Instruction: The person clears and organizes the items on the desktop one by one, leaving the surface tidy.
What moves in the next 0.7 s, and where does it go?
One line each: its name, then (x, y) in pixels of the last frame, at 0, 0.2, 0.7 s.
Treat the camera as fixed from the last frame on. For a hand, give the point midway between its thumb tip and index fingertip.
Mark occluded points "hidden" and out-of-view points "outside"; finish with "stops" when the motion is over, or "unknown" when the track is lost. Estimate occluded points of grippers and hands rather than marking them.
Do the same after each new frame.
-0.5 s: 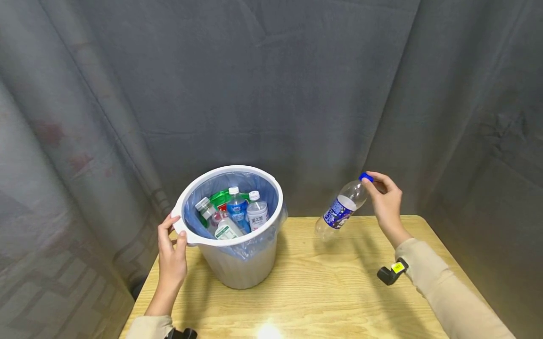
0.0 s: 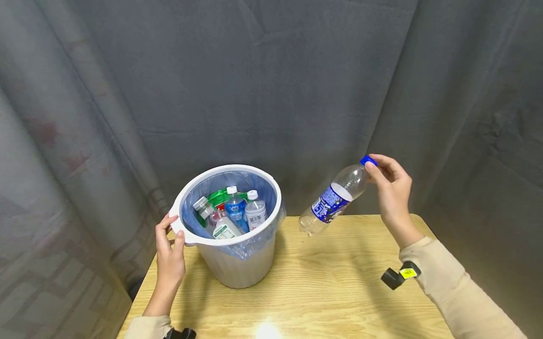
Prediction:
clear bottle with blue cap and blue label: (334, 200) (333, 192) (306, 173)
right hand: (374, 159) (377, 148) (358, 122)

